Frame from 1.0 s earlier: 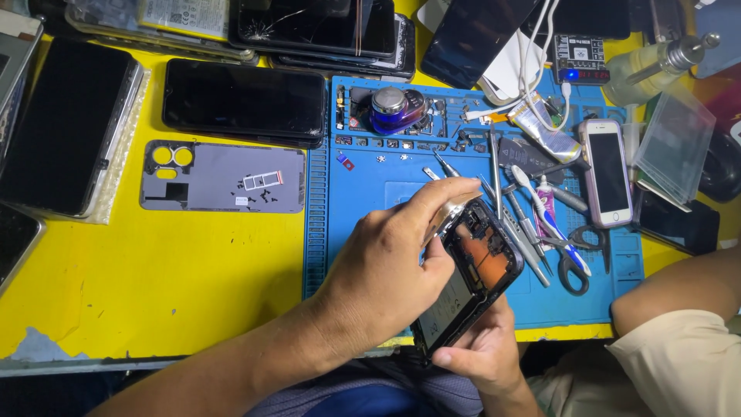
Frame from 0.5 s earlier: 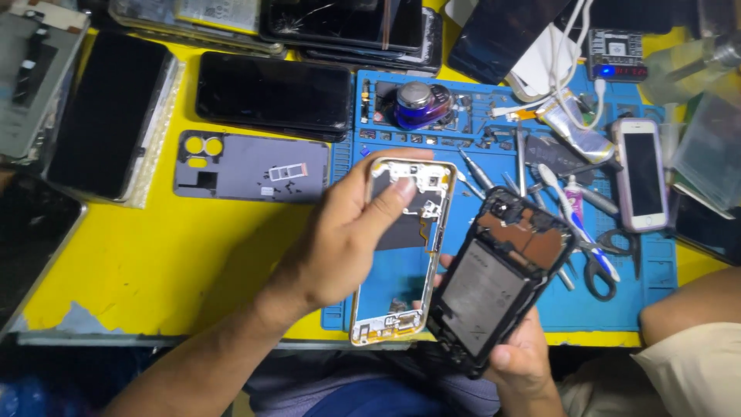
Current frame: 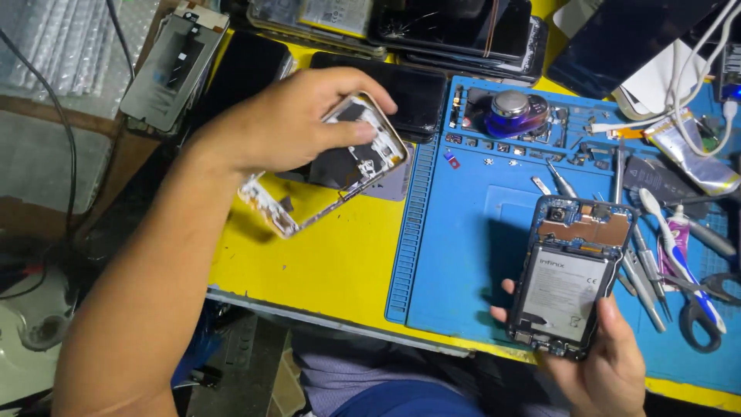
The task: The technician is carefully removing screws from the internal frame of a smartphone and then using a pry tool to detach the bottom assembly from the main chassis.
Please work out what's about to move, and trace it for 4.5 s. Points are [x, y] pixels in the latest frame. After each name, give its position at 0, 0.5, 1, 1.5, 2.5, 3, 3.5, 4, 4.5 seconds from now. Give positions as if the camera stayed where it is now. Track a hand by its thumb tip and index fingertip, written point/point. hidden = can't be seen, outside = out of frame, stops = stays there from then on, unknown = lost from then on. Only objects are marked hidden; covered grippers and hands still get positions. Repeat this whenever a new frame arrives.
silver phone midframe: [326, 164] [363, 174] [330, 186] [328, 236] [322, 250] [321, 249] [326, 247] hidden hidden
opened phone chassis with battery: [570, 276] [572, 271] [535, 273] [525, 271] [460, 256] stops
gray phone back cover with SIM tray and screws: [382, 183] [382, 183] [382, 183] [382, 183] [319, 161] [316, 162] [302, 178] [304, 240] [309, 242]
left hand: [372, 138]/[395, 111] [409, 174]/[439, 151] [343, 124]/[349, 100] [260, 224]/[265, 194] [300, 189]/[316, 136] [301, 194]/[310, 152] [290, 219]/[297, 174] [280, 280]/[292, 237] [281, 275]/[299, 222]
right hand: [607, 299]/[565, 257] [613, 301]/[569, 260] [560, 289]/[564, 244] [541, 297]/[565, 243] [373, 301]/[367, 242] [375, 295]/[377, 225] [390, 304]/[389, 238] [444, 293]/[449, 243] [461, 296]/[463, 258]

